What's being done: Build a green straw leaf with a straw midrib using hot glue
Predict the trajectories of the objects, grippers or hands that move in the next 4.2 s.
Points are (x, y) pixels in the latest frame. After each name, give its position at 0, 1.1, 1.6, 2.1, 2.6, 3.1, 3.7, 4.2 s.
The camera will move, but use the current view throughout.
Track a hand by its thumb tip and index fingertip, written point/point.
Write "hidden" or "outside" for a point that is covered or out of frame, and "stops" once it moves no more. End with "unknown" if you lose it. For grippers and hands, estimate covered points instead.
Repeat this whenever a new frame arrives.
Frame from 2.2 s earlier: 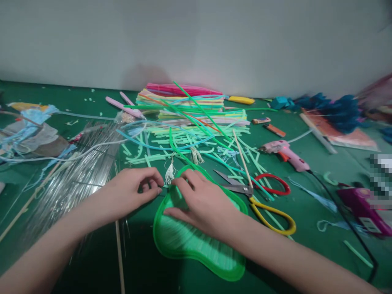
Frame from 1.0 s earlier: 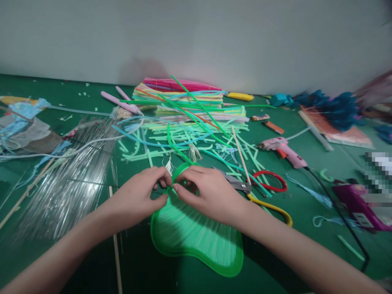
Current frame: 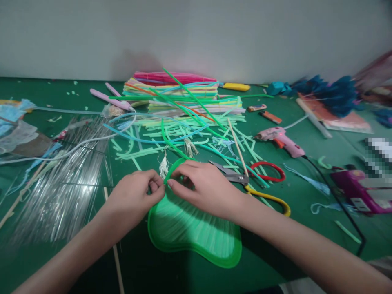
pink hot glue gun: (281, 139) (281, 139) (281, 139) (281, 139) (281, 139) (281, 139) (278, 135) (312, 118)
green pipe cleaner: (175, 150) (175, 150) (175, 150) (175, 150) (193, 165) (201, 184) (153, 153) (153, 153)
left hand: (162, 186)/(159, 192) (162, 192)/(162, 194) (160, 192)/(159, 196) (144, 172)/(145, 170) (189, 189)/(195, 181) (190, 181)/(187, 178) (143, 162)/(144, 152) (145, 162)/(144, 154)
right hand: (169, 183)/(174, 181) (170, 177)/(174, 182) (166, 175)/(174, 182) (245, 185)/(241, 183) (232, 206)/(234, 205) (271, 204)/(267, 209) (277, 141)/(286, 146) (307, 127)/(309, 132)

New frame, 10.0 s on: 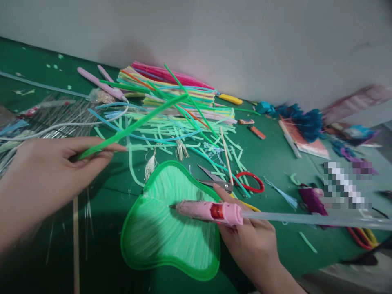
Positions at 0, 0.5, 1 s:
pink hot glue gun: (211, 212) (223, 208) (213, 212)
right hand: (220, 210)/(213, 202) (218, 220)/(214, 216) (211, 216)/(222, 221)

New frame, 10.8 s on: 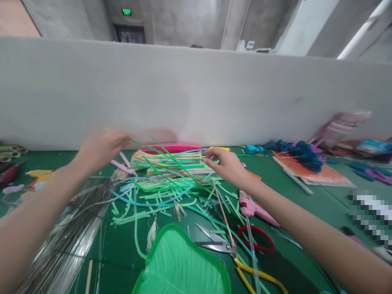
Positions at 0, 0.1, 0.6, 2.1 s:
long green pipe cleaner: (164, 158) (155, 155) (155, 142) (175, 162)
left hand: (131, 143)/(132, 144) (112, 136)/(113, 137) (120, 145)/(121, 146) (140, 234)/(145, 232)
right hand: (205, 159)/(203, 158) (206, 155)/(204, 152) (189, 168)/(188, 161) outside/(232, 281)

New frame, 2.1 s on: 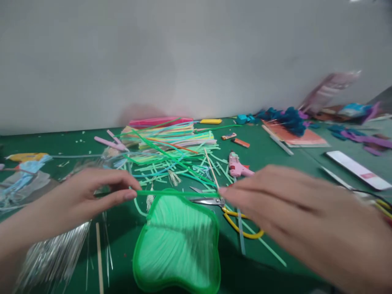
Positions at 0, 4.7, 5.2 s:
green pipe cleaner: (168, 194) (172, 227) (171, 227)
right hand: (238, 215)/(216, 211) (221, 261)/(216, 245) (222, 260)/(217, 245)

